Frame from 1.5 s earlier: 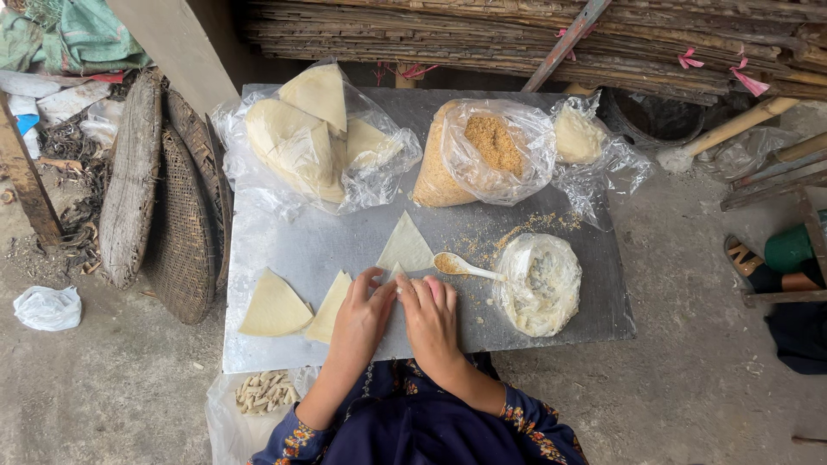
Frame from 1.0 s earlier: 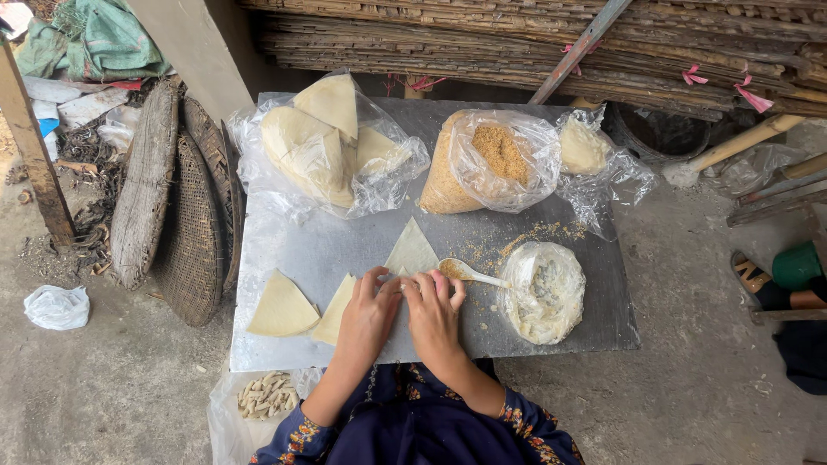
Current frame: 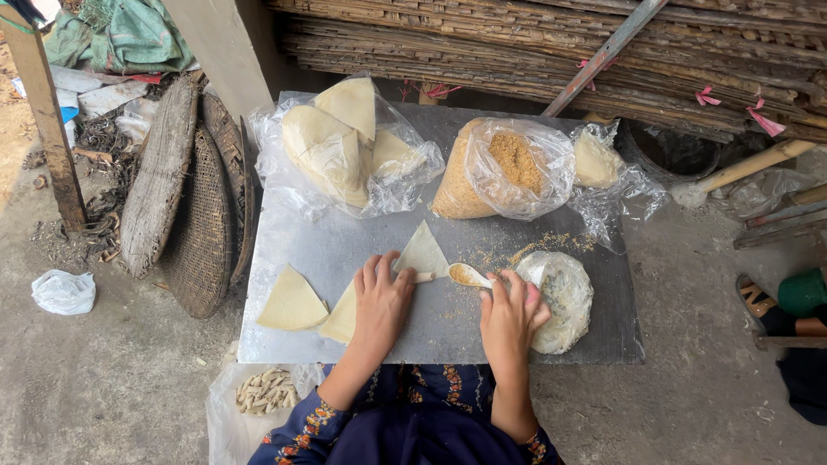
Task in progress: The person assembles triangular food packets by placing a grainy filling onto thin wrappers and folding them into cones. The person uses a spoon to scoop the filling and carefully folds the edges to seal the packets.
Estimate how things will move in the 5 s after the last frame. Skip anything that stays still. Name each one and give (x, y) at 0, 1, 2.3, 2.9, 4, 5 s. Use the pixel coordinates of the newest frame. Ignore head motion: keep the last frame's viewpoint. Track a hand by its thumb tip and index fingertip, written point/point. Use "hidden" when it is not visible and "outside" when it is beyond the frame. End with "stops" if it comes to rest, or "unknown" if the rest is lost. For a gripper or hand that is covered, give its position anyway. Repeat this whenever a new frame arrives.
white plastic spoon: (476, 278) (501, 267) (523, 233) (450, 318) (483, 293) (483, 293)
thin pastry wrapper: (423, 252) (423, 252) (435, 313) (434, 315) (437, 310) (435, 300)
left hand: (411, 283)/(410, 268) (252, 399)/(250, 387) (426, 339)/(435, 323) (412, 327)/(414, 319) (434, 334)/(441, 316) (435, 314)/(442, 299)
right hand: (481, 294)/(491, 275) (523, 289)/(520, 274) (562, 249)/(552, 239) (482, 332)/(470, 320) (459, 337)/(459, 320) (446, 314)/(449, 303)

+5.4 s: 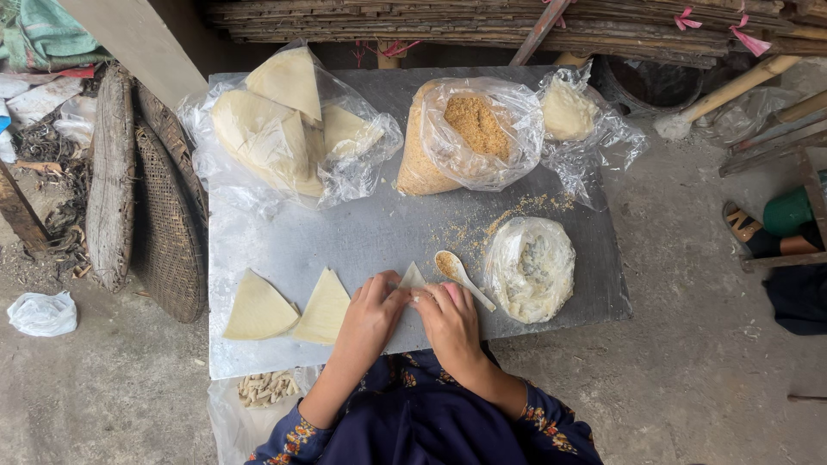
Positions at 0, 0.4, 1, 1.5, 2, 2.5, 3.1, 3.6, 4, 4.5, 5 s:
thin pastry wrapper: (412, 284) (412, 278) (413, 274) (410, 272) (408, 271) (427, 272) hidden hidden hidden hidden hidden
stack of triangular wrappers: (323, 310) (323, 310) (323, 310) (323, 310) (323, 310) (323, 310) (323, 310) (323, 310) (315, 327) (300, 331) (300, 331)
left hand: (402, 306)/(406, 291) (404, 297)/(404, 283) (406, 289)/(404, 271) (405, 290)/(405, 265) (405, 294)/(407, 267) (417, 277)/(412, 253) (240, 443)/(235, 443) (268, 440)/(275, 431) (289, 381)/(288, 361) (301, 372)/(298, 360) (291, 362)/(288, 354)
right hand: (414, 303)/(414, 289) (416, 299)/(413, 283) (420, 293)/(415, 273) (420, 290)/(415, 267) (417, 280)/(416, 261) (488, 295)/(496, 266) (403, 337)/(394, 324) (320, 374)/(315, 360) (335, 362)/(336, 357) (372, 267)/(370, 257) (351, 320)/(341, 296)

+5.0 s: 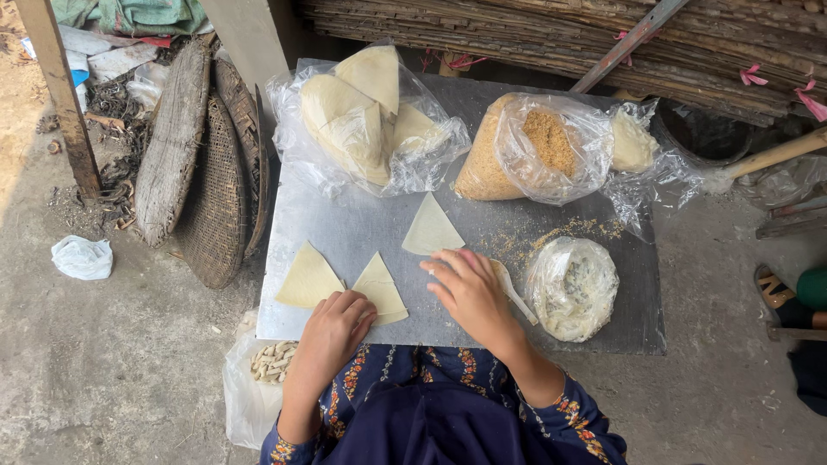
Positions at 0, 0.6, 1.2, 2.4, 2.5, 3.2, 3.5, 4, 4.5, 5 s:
stack of triangular wrappers: (379, 292) (378, 288) (379, 285) (352, 246) stops
thin pastry wrapper: hidden hidden hidden (400, 324) (411, 309) (428, 248) (438, 245) stops
thin pastry wrapper: hidden hidden hidden (381, 285) (381, 285) (381, 285) (379, 279) (384, 288) (430, 272) (440, 274)
left hand: (373, 319)/(371, 311) (364, 314)/(364, 304) (361, 293)/(360, 287) (372, 321)/(369, 290) (373, 327)/(371, 296) (370, 316)/(368, 309) (368, 307)/(365, 297) (355, 309)/(347, 286) (319, 302)/(319, 293) (326, 299)/(326, 291)
right hand: (430, 291)/(425, 268) (403, 315)/(405, 308) (412, 303)/(406, 288) (422, 307)/(422, 306) (429, 293)/(428, 293) (458, 273)/(448, 264) (453, 283)/(448, 262) (412, 281)/(409, 273) (448, 297)/(445, 288) (442, 320)/(441, 290)

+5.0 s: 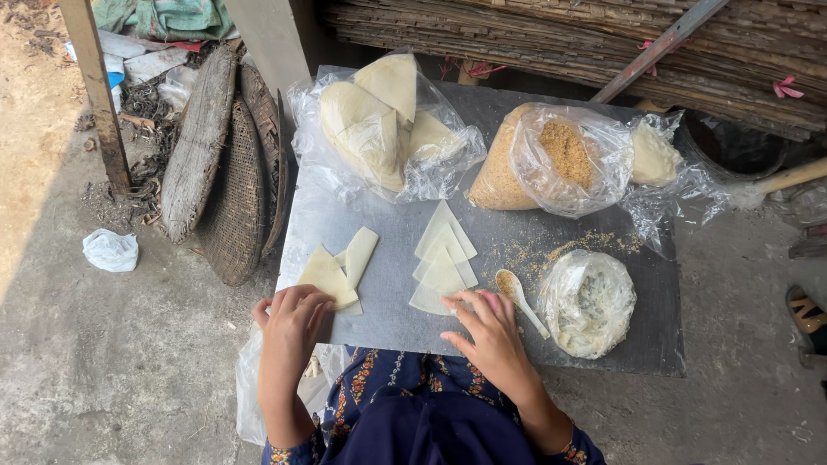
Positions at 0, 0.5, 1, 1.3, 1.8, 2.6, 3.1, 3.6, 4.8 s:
thin pastry wrapper: (327, 278) (327, 276) (330, 274) (341, 306) (437, 368) (475, 336) (463, 325) (453, 336) (453, 336)
thin pastry wrapper: hidden hidden hidden hidden (342, 300) (342, 300) (342, 300) (342, 297) (437, 347)
left hand: (328, 308)/(328, 299) (328, 294)/(324, 291) (335, 298)/(333, 295) (331, 327)/(325, 322) (446, 422)/(441, 409) (466, 400)/(476, 395) (458, 376)/(463, 372) (381, 351)/(374, 341) (437, 411)/(436, 397)
right hand: (444, 334)/(444, 304) (428, 340)/(422, 324) (445, 339)/(438, 328) (464, 368)/(457, 355) (458, 404)/(457, 398) (510, 389)/(510, 384) (495, 373)/(496, 367) (511, 377)/(514, 365) (466, 400)/(464, 397)

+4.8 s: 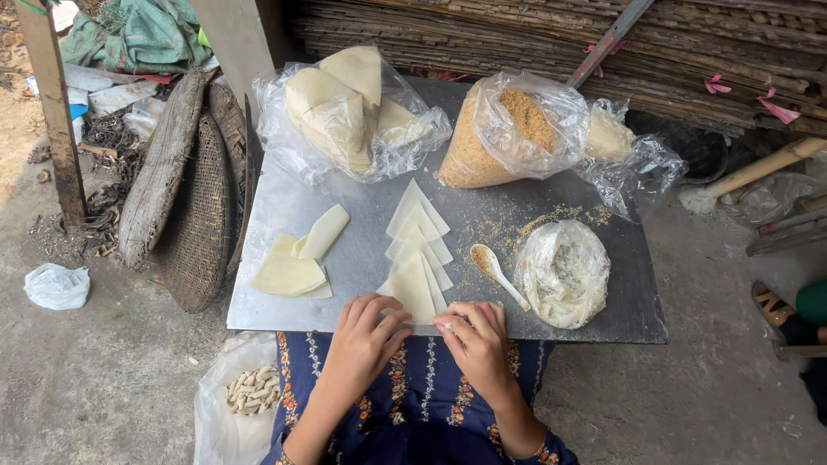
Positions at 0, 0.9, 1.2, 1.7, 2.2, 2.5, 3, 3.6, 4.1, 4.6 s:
thin pastry wrapper: (408, 292) (413, 311) stops
left hand: (407, 335)/(404, 314) (413, 344)/(409, 329) (416, 351)/(412, 326) (399, 339)/(398, 313) (402, 318)/(402, 295) (406, 296)/(407, 274) (405, 299)/(403, 275) (404, 303)/(402, 280) (396, 309)/(394, 285) (412, 314)/(394, 265)
right hand: (442, 325)/(439, 319) (544, 319)/(533, 295) (600, 287)/(576, 254) (590, 272)/(563, 249) (585, 235)/(567, 218) (581, 234)/(564, 220) (604, 231)/(579, 221) (588, 249)/(570, 242) (612, 252)/(589, 235) (453, 296)/(412, 288)

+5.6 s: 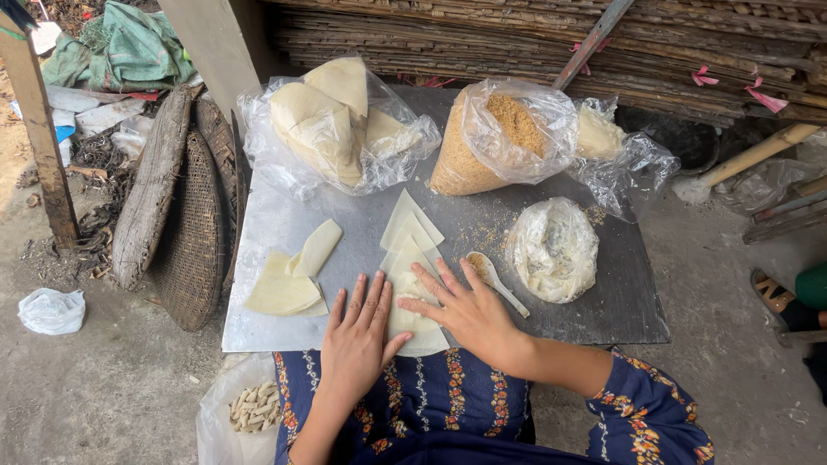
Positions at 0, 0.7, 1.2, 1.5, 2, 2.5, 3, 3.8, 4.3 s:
left hand: (412, 333)/(384, 281) (411, 344)/(382, 288) (406, 347)/(381, 294) (398, 310)/(382, 267) (392, 286)/(379, 247) (394, 288)/(380, 249) (394, 301)/(380, 260) unknown
right hand: (447, 313)/(397, 294) (450, 318)/(395, 305) (465, 264)/(417, 238) (444, 279)/(389, 267) (443, 258)/(396, 240) (444, 271)/(397, 253) (454, 253)/(401, 230) (428, 226)/(389, 195) (430, 220)/(392, 193)

